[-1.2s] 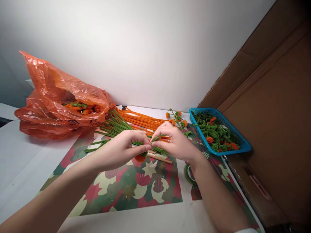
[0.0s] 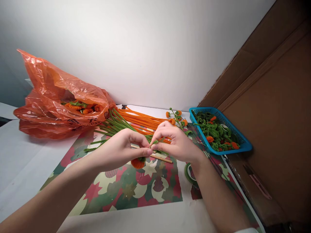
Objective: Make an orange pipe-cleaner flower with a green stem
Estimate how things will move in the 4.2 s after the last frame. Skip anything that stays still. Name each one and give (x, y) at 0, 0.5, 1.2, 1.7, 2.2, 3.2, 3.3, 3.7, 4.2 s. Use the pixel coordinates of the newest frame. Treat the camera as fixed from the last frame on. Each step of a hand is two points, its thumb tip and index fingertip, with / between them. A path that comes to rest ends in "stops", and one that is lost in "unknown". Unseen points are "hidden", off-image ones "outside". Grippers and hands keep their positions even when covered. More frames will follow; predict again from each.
orange pipe-cleaner flower with green stem: (139, 162) (143, 154) (138, 151) (132, 165) (139, 161) (127, 166) (127, 165) (132, 160) (133, 155)
left hand: (154, 151)/(148, 161) (155, 144)/(149, 150) (153, 151)/(150, 152) (151, 154)/(149, 163) (152, 147)/(149, 154) (151, 150)/(141, 162) (151, 152)/(143, 163) (153, 148)/(145, 158) (150, 139)/(148, 152)
right hand: (150, 148)/(152, 150) (151, 140)/(154, 143) (152, 143)/(152, 146) (148, 149)/(150, 150) (152, 143)/(152, 145) (151, 148)/(151, 151) (150, 147)/(151, 151) (152, 140)/(152, 145) (152, 141)/(155, 146)

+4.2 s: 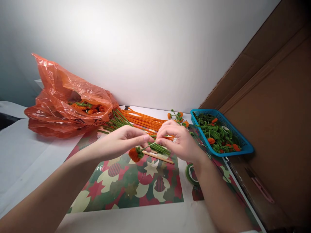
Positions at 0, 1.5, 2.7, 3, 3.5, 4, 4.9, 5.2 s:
orange pipe-cleaner flower with green stem: (137, 153) (131, 159) (133, 163) (130, 163) (131, 164) hidden hidden (136, 161)
left hand: (153, 138)/(150, 152) (153, 150)/(148, 158) (154, 146)/(147, 147) (155, 144)/(147, 147) (152, 145)/(148, 150) (154, 140)/(149, 150) (151, 145)/(145, 149) (148, 143)/(144, 149)
right hand: (155, 141)/(158, 146) (153, 143)/(153, 146) (159, 136)/(154, 130) (155, 136)/(154, 138) (154, 144)/(157, 151) (156, 142)/(157, 150) (153, 146)/(160, 155) (155, 143)/(158, 151)

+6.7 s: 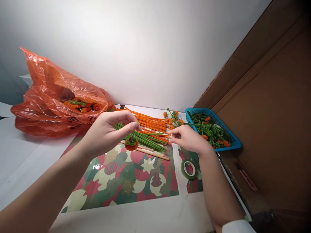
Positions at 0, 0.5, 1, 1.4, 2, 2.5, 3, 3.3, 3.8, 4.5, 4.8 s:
orange pipe-cleaner flower with green stem: (132, 142) (137, 151) (141, 154) (143, 156) (150, 160) (149, 158) (151, 159) (148, 158) (141, 152) (142, 136) (147, 131)
left hand: (137, 124)/(137, 130) (144, 128)/(142, 136) (147, 130)/(146, 139) (149, 130)/(148, 139) (149, 133)/(151, 136) (150, 130)/(145, 139) (151, 133)/(150, 139) (151, 131)/(146, 140) (143, 123)/(132, 132) (145, 134)/(148, 130) (149, 136)/(149, 121)
right hand: (171, 140)/(166, 137) (175, 144)/(175, 148) (153, 135)/(147, 139) (144, 142)/(131, 145) (142, 147)/(137, 149) (141, 145)/(137, 149) (141, 150)/(145, 150) (144, 145)/(143, 148) (152, 132)/(138, 142) (140, 145)/(140, 134) (146, 138)/(148, 127)

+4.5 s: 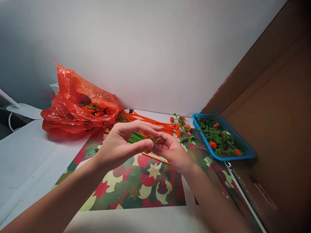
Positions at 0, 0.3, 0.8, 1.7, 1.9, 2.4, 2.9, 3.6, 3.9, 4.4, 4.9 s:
orange pipe-cleaner flower with green stem: (151, 140) (155, 135) (158, 136) (159, 133) (159, 134) (158, 133) (160, 136) (159, 137) (159, 136) (159, 140) (157, 137)
left hand: (154, 139)/(157, 135) (157, 141)/(158, 126) (157, 140)/(159, 134) (156, 139)/(157, 134) (158, 139)/(158, 138) (160, 137)/(164, 129) (160, 140)/(164, 129) (159, 136)/(164, 139) (161, 140)/(169, 131) (159, 136)/(162, 143) (156, 136)/(161, 134)
right hand: (149, 149)/(148, 138) (154, 143)/(157, 132) (158, 141)/(157, 132) (163, 138)/(166, 134) (164, 137)/(165, 141) (163, 136)/(161, 142) (162, 136)/(161, 142) (162, 140)/(170, 150) (165, 139)/(171, 149) (161, 139)/(164, 149) (161, 140)/(164, 150)

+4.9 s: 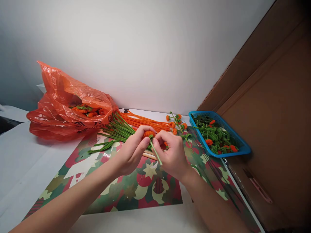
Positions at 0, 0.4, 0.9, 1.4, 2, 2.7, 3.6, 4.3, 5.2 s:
orange pipe-cleaner flower with green stem: (150, 137) (150, 142) (152, 136) (151, 136) (150, 138) (147, 131) (150, 138) (146, 134) hidden
left hand: (149, 136)/(155, 134) (150, 134)/(154, 147) (155, 142)/(159, 132) (153, 140)/(156, 135) (155, 143)/(156, 137) (147, 133)/(147, 136) (150, 143)/(154, 135) (147, 138)/(151, 129) (52, 104)/(60, 99)
right hand: (155, 139)/(158, 150) (157, 137)/(154, 141) (159, 135)/(159, 142) (158, 136)/(159, 142) (157, 138)/(157, 139) (163, 131)/(161, 129) (156, 138)/(157, 138) (155, 139)/(156, 128) (172, 126)/(170, 123)

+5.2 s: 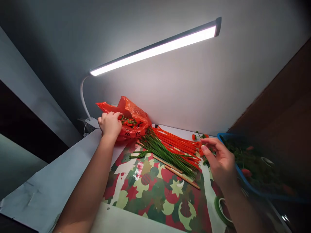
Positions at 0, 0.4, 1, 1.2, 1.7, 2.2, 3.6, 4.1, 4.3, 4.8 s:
orange pipe cleaner: hidden hidden hidden hidden hidden hidden (192, 99) (190, 191) (180, 187) (174, 180)
left hand: (119, 119)/(122, 115) (116, 119)/(104, 107) (87, 112)/(92, 113) (84, 112)/(91, 115) (172, 156)/(175, 148) (178, 142)/(179, 138) (196, 100)/(196, 108) (196, 205)/(181, 222) (181, 196)/(172, 208) (177, 181)/(169, 191)
right hand: (203, 146)/(200, 142) (201, 146)/(199, 143) (146, 141)/(143, 140) (149, 163)/(144, 161) (175, 179)/(171, 179) (173, 177)/(170, 178) (173, 174)/(170, 173) (193, 187)/(178, 193) (189, 182)/(181, 195) (183, 175)/(179, 187)

